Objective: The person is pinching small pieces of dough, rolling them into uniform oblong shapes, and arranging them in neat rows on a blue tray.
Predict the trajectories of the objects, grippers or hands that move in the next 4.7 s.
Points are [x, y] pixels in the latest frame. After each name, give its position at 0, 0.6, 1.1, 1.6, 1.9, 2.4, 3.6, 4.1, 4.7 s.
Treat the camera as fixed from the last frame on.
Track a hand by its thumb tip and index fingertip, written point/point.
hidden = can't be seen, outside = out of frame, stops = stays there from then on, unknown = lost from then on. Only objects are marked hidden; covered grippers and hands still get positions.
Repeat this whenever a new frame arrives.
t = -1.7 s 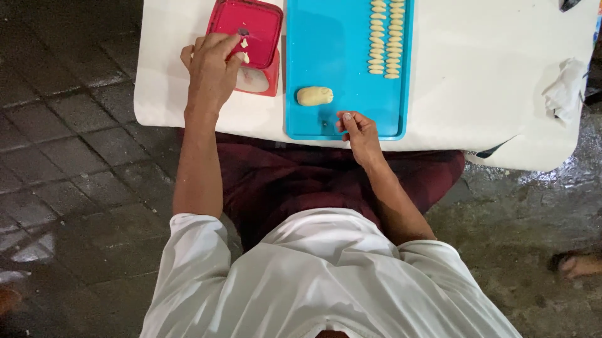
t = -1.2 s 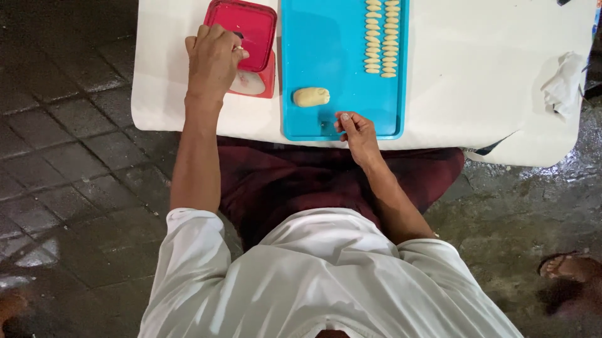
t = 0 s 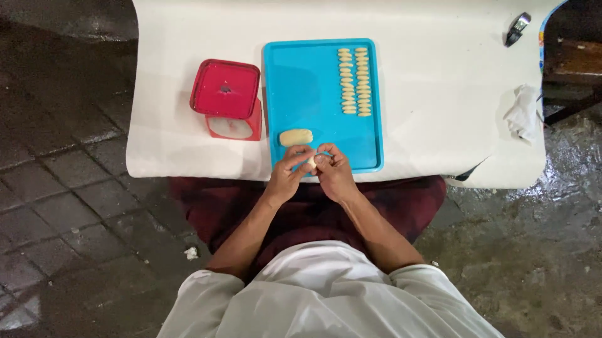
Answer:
left hand: [311, 166]/[315, 153] [311, 165]/[316, 155] [308, 157]/[309, 154] [316, 167]/[317, 153] [311, 162]/[315, 161] [316, 164]/[318, 161] [317, 164]/[312, 165] [311, 170]/[311, 156] [303, 157]/[308, 155]
right hand: [317, 158]/[319, 151] [318, 157]/[315, 157] [316, 155]/[316, 164] [317, 162]/[315, 159] [314, 165]/[320, 162] [313, 166]/[316, 163] [317, 158]/[314, 166] [311, 161]/[317, 155] [308, 158]/[312, 155]

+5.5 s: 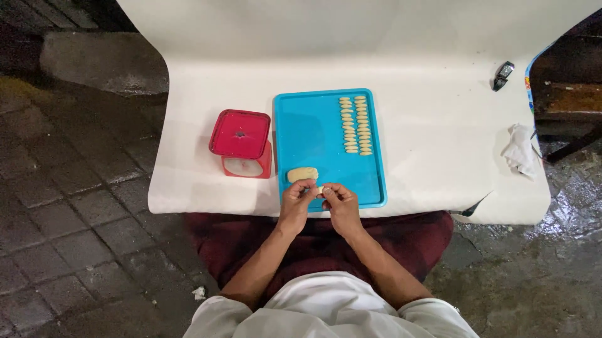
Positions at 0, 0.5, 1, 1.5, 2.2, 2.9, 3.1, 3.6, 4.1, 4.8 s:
left hand: [317, 188]/[316, 184] [319, 188]/[323, 181] [312, 190]/[317, 186] [312, 191]/[310, 197] [316, 192]/[316, 192] [314, 192]/[317, 189] [310, 188]/[311, 185] [314, 189]/[316, 187] [315, 191]/[314, 199] [311, 190]/[318, 196]
right hand: [325, 187]/[322, 187] [322, 190]/[319, 188] [318, 191]/[315, 187] [310, 203]/[310, 188] [321, 194]/[323, 191] [318, 191]/[325, 189] [315, 189]/[315, 189] [314, 193]/[313, 196] [318, 196]/[319, 197] [314, 196]/[312, 190]

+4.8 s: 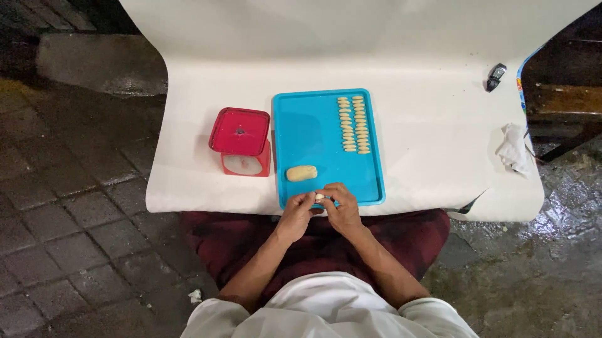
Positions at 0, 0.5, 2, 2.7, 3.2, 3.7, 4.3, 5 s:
left hand: [314, 192]/[321, 198] [313, 195]/[314, 202] [319, 194]/[320, 197] [321, 199]/[321, 203] [323, 200]/[316, 198] [325, 199]/[324, 192] [318, 202]/[313, 209] [321, 200]/[321, 196]
right hand: [318, 198]/[316, 192] [316, 201]/[311, 193] [323, 197]/[316, 191] [322, 200]/[316, 197] [328, 202]/[322, 194] [322, 205]/[315, 202] [311, 212]/[313, 202] [318, 207]/[325, 199]

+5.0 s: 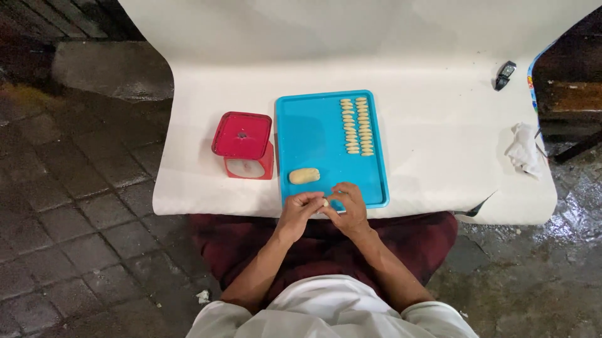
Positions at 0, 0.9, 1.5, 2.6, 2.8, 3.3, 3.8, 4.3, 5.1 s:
right hand: [319, 207]/[326, 199] [322, 198]/[320, 194] [322, 199]/[320, 193] [319, 200]/[317, 192] [323, 197]/[316, 191] [318, 201]/[315, 193] [319, 204]/[317, 191] [320, 203]/[324, 201] [319, 202]/[315, 200]

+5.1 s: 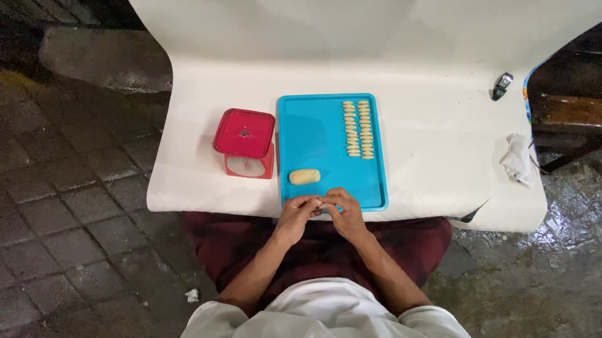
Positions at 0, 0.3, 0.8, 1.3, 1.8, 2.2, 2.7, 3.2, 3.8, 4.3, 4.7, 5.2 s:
left hand: [318, 200]/[321, 200] [320, 203]/[324, 205] [322, 201]/[315, 195] [322, 197]/[325, 194] [323, 205]/[323, 196] [317, 196]/[321, 205] [319, 195]/[323, 204] [328, 204]/[329, 193] [327, 202]/[329, 192] [323, 205]/[325, 193] [326, 207]/[325, 192] [332, 213]/[326, 200]
right hand: [322, 203]/[317, 201] [325, 200]/[329, 196] [319, 206]/[318, 197] [327, 197]/[326, 187] [324, 199]/[328, 195] [319, 203]/[320, 200] [326, 198]/[323, 198] [330, 200]/[325, 198] [329, 197]/[324, 200] [325, 198]/[326, 199] [326, 199]/[324, 197] [330, 202]/[327, 202]

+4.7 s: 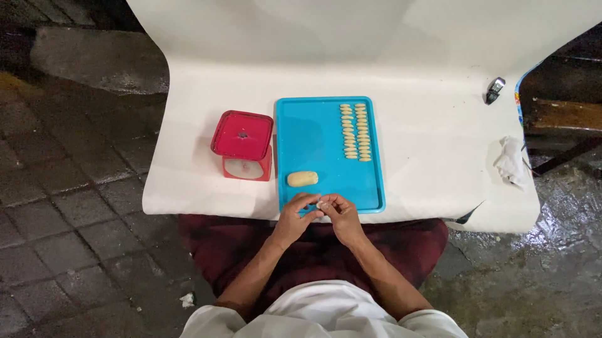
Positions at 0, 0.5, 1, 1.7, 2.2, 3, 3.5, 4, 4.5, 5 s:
small piece of pale dough: [319, 204] [322, 208] [320, 210] [312, 206] [311, 204] hidden hidden [312, 168] [320, 163] [323, 166]
left hand: [322, 211]/[321, 196] [327, 217]/[321, 204] [324, 214]/[323, 204] [310, 206]/[312, 195] [315, 206]/[311, 197] [301, 175]/[331, 162] [300, 160]/[322, 168] [275, 144]/[306, 121] [288, 149]/[314, 133] [318, 170]/[318, 162]
right hand: [321, 203]/[320, 201] [325, 206]/[323, 206] [324, 208]/[321, 211] [317, 199]/[310, 209] [317, 198]/[314, 189] [316, 191]/[326, 148] [317, 168]/[327, 120] [356, 147]/[340, 118] [324, 165]/[321, 159] [328, 168]/[330, 161]

